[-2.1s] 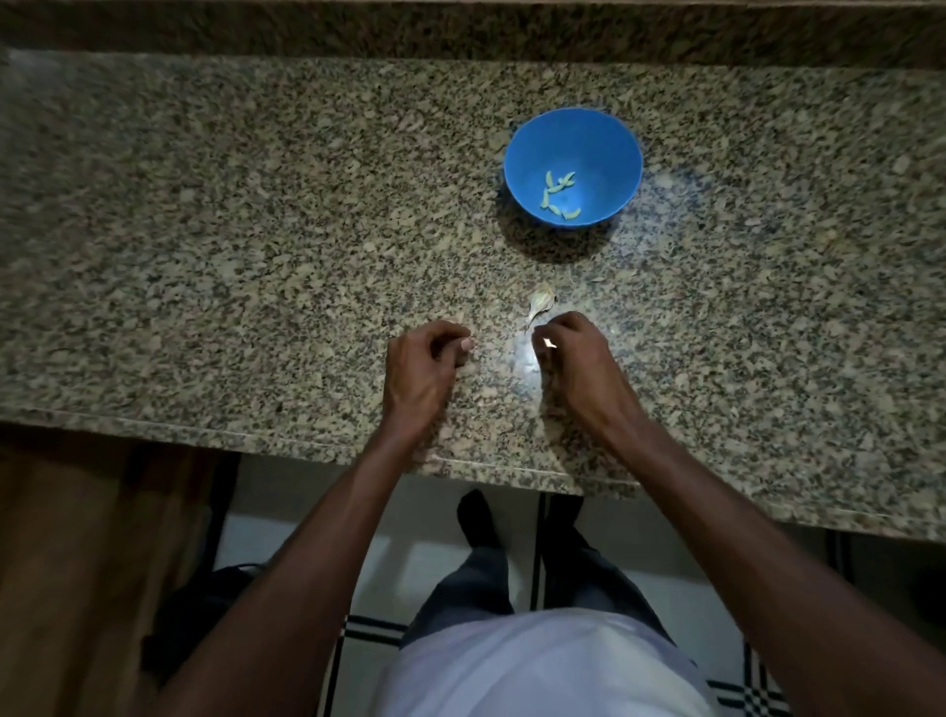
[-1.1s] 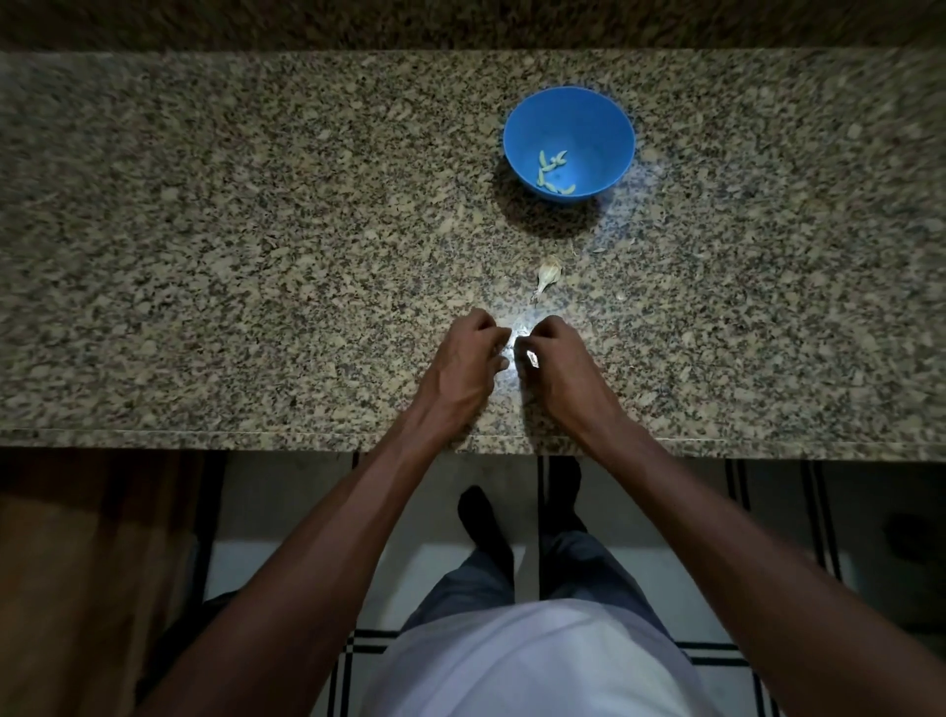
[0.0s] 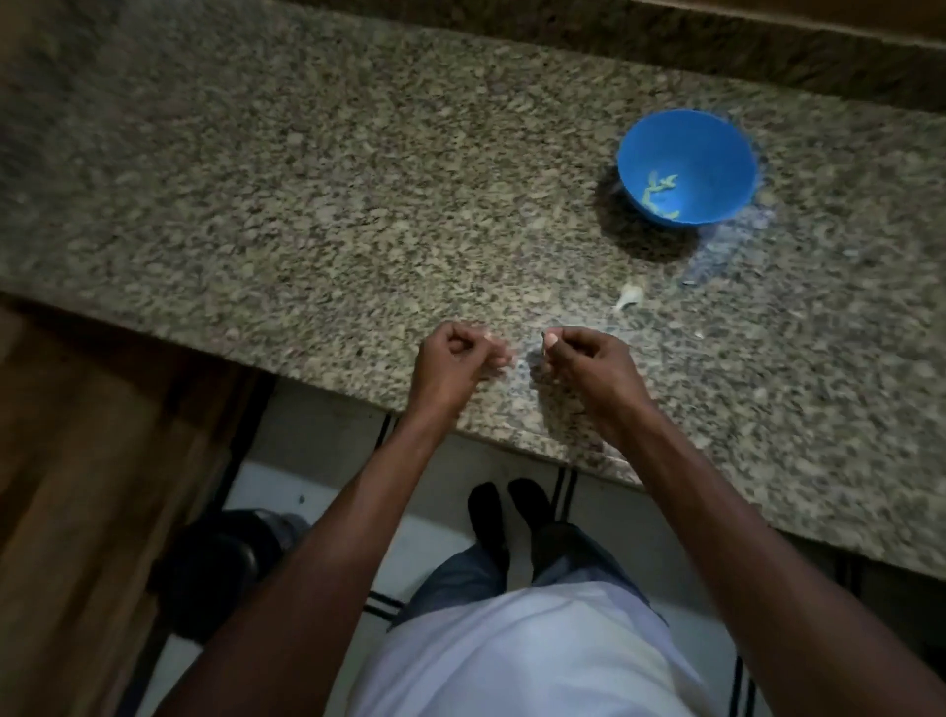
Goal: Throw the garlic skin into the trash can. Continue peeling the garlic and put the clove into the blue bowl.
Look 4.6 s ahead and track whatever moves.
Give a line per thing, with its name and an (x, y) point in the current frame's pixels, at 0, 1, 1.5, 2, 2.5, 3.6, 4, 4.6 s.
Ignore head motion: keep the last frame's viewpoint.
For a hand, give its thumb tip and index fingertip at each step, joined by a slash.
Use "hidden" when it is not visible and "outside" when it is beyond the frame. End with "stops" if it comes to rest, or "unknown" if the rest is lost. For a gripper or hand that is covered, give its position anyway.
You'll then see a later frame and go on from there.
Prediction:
bits of papery garlic skin: (542, 342) (43, 631) (69, 657) (188, 607) hidden hidden hidden hidden
small peeled garlic clove: (698, 336) hidden hidden hidden hidden hidden hidden (697, 288)
left hand: (490, 338)/(483, 343) (27, 701)/(32, 691) (59, 708)/(70, 702) (201, 618)/(195, 617) (175, 612)/(195, 594) (271, 398)/(283, 394) (583, 326)/(590, 321) (596, 315)/(594, 288)
right hand: (548, 336)/(542, 344) (49, 625)/(37, 633) (75, 652)/(65, 654) (188, 598)/(178, 600) (195, 588)/(200, 570) (372, 384)/(400, 347) (742, 361)/(744, 343) (701, 290)/(698, 293)

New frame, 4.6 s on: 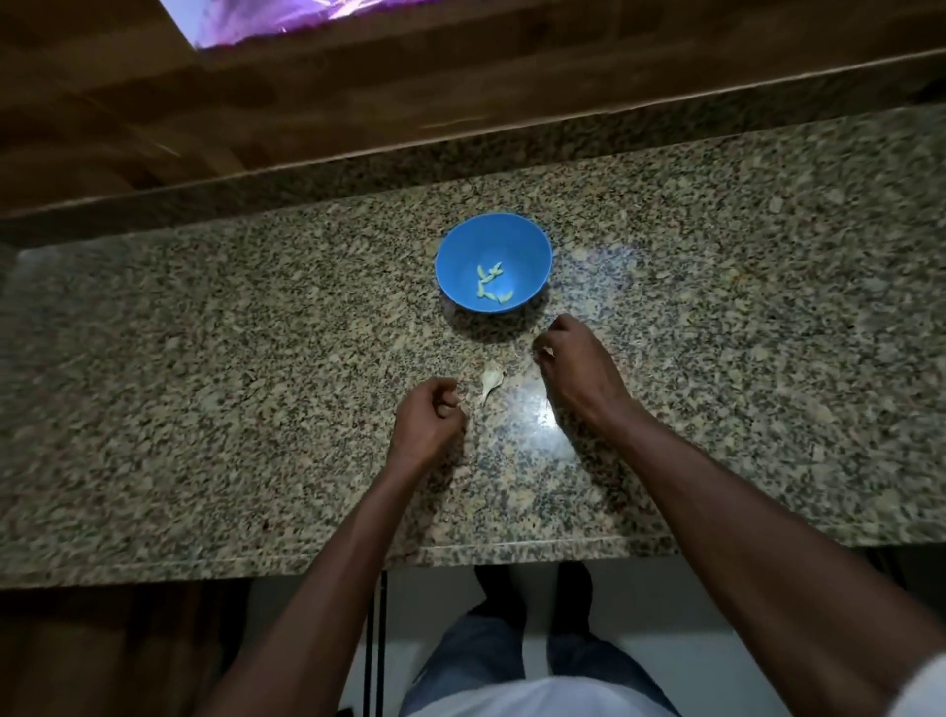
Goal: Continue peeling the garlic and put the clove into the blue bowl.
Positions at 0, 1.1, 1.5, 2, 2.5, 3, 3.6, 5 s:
partial garlic bulb with stem: (491, 381) (487, 380) (483, 393) (487, 389) (491, 386) (489, 392) (487, 398) (476, 406)
small peeled garlic clove: (545, 350) (510, 288) stops
left hand: (462, 412)/(455, 387) (484, 383)/(480, 375) (479, 403)/(482, 391) (478, 388)/(480, 382) (482, 389)/(480, 383) (476, 395)/(475, 391) (475, 401)/(475, 398) (464, 407)/(458, 405)
right hand: (544, 355)/(544, 357) (515, 358)/(510, 348) (488, 386)/(486, 377) (490, 386)/(487, 374) (492, 387)/(494, 372) (488, 393)/(495, 383) (497, 405)/(496, 393) (478, 413)/(482, 410)

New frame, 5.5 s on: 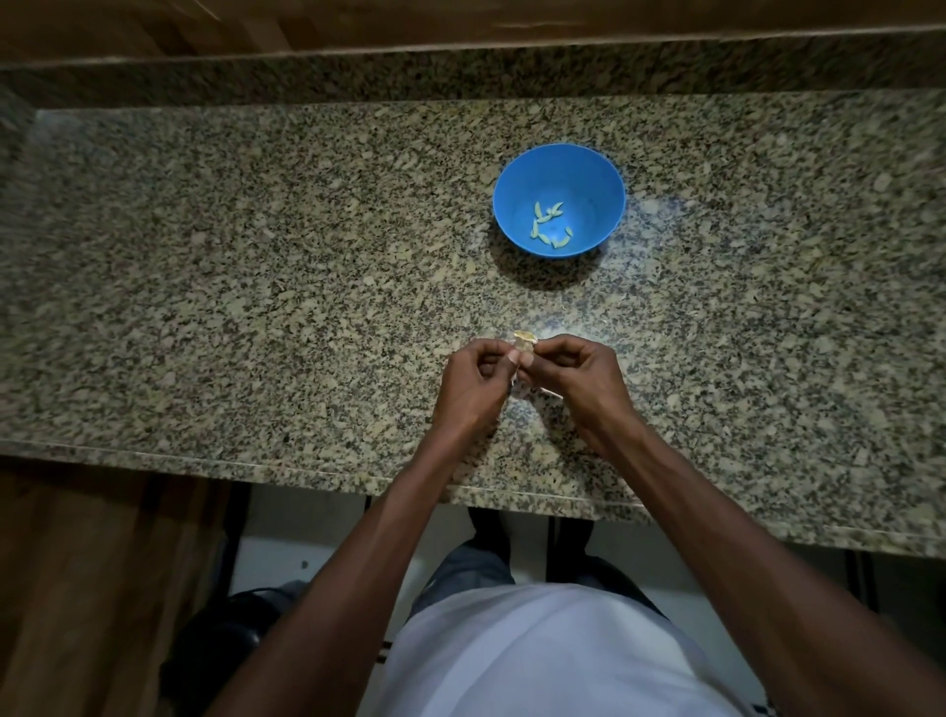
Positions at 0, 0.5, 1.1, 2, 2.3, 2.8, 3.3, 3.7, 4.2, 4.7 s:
small garlic clove: hidden hidden (507, 365) (527, 369) (539, 363) (536, 374) (532, 385) (530, 394) (525, 380) (526, 372)
left hand: (513, 350)/(511, 349) (521, 355)/(514, 365) (506, 365)/(511, 372) (518, 374)/(498, 347) (513, 381)/(485, 357) (505, 389)/(497, 372) (507, 389)/(499, 374) (518, 396)/(525, 376) (520, 375)/(521, 370) (526, 378)/(520, 373)
right hand: (522, 360)/(527, 358) (519, 362)/(529, 360) (524, 364)/(529, 351) (529, 367)/(521, 370) (547, 354)/(538, 352) (558, 377)/(558, 391) (532, 386)/(538, 397) (536, 392)/(540, 387) (531, 380)/(532, 382) (536, 370)/(536, 368)

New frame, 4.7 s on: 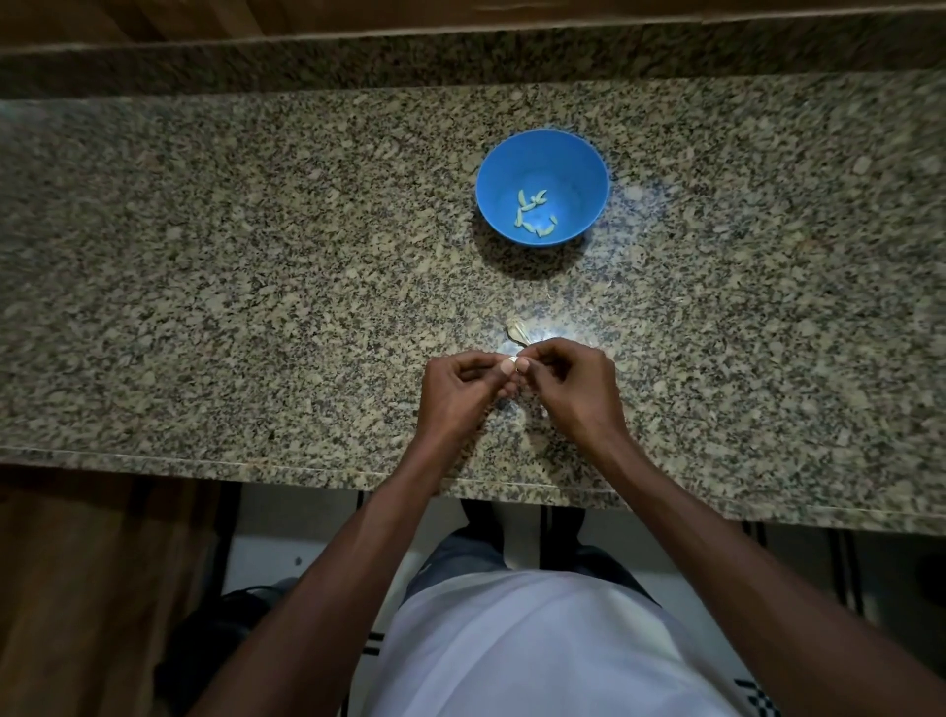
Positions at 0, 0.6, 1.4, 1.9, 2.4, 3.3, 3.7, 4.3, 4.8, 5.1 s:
small garlic clove: (513, 362) (511, 371) (504, 354) (503, 360) (509, 361) (517, 370) (533, 362) (508, 370) (517, 369) (503, 380)
thin strips of garlic skin: hidden hidden hidden hidden (500, 360) (509, 378) (502, 377) (499, 377) (497, 379) (495, 385)
left hand: (512, 368)/(507, 364) (505, 367)/(504, 365) (499, 360)/(492, 362) (500, 363)/(486, 365) (499, 363)/(485, 368) (506, 369)/(501, 364) (500, 375)/(497, 376) (494, 375)/(493, 373) (489, 386)/(484, 384) (496, 388)/(491, 386)
right hand: (522, 360)/(522, 358) (519, 376)/(512, 375) (513, 365)/(512, 353) (508, 365)/(508, 351) (518, 371)/(518, 349) (521, 367)/(520, 368) (536, 353)/(535, 357) (514, 366)/(516, 365) (521, 367)/(520, 359) (510, 377)/(506, 373)

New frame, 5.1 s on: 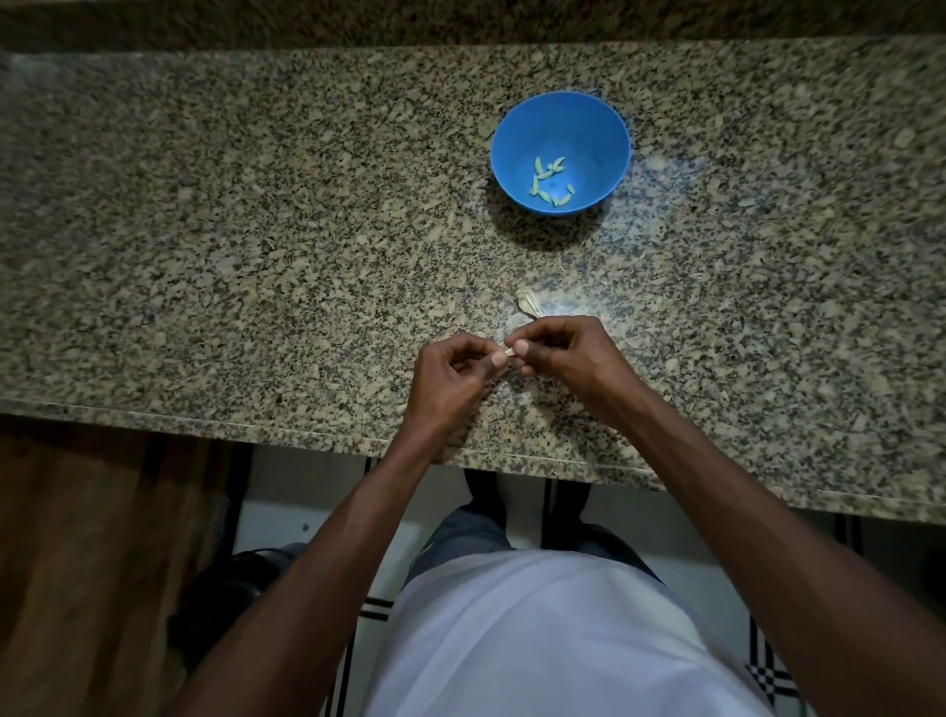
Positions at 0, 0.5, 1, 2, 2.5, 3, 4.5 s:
small garlic clove: (511, 350) (529, 328) (562, 338) (563, 316) (564, 305) hidden hidden
thin strips of garlic skin: (503, 355) (486, 352) (499, 342) (447, 333) (439, 336) (431, 351) (457, 393)
left hand: (504, 358)/(499, 356) (484, 354)/(482, 354) (494, 348)/(480, 347) (444, 338)/(441, 332) (439, 335)/(437, 331) (427, 348)/(427, 341) (433, 392)/(441, 393)
right hand: (518, 347)/(514, 343) (537, 328)/(533, 320) (570, 345)/(570, 327) (580, 343)/(578, 325) (496, 364)/(497, 363) (461, 392)/(452, 358) (484, 397)/(474, 410)

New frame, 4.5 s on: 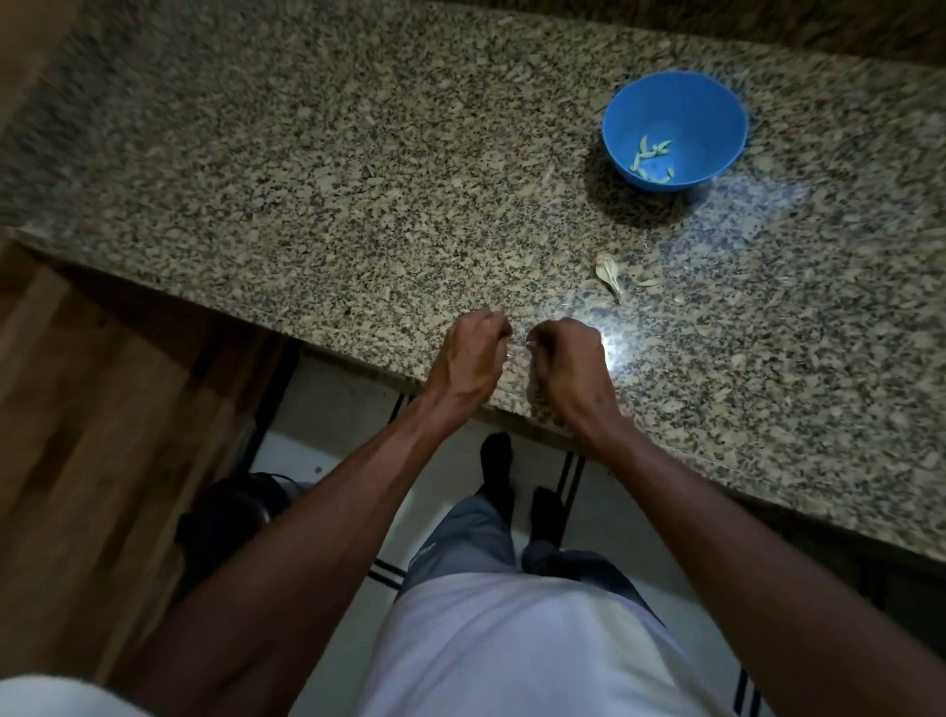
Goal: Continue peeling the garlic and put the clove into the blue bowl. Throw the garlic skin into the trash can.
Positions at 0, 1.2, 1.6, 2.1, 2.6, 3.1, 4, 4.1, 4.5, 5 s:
thin strips of garlic skin: (519, 340) (42, 584) (56, 607) (202, 563) (216, 546) hidden hidden hidden hidden hidden
left hand: (495, 335)/(502, 338) (26, 636)/(19, 630) (49, 660)/(41, 656) (204, 588)/(204, 587) (220, 567)/(232, 556) (170, 557)/(186, 545) (347, 359)/(355, 356) (421, 333)/(434, 329) (562, 282)/(562, 267) (565, 267)/(570, 239)
right hand: (545, 348)/(533, 358) (39, 591)/(37, 590) (50, 612)/(63, 606) (197, 565)/(196, 558) (211, 547)/(207, 548) (179, 498)/(186, 487) (467, 408)/(492, 378) (553, 385)/(570, 361) (667, 304)/(671, 314) (655, 295)/(654, 289)

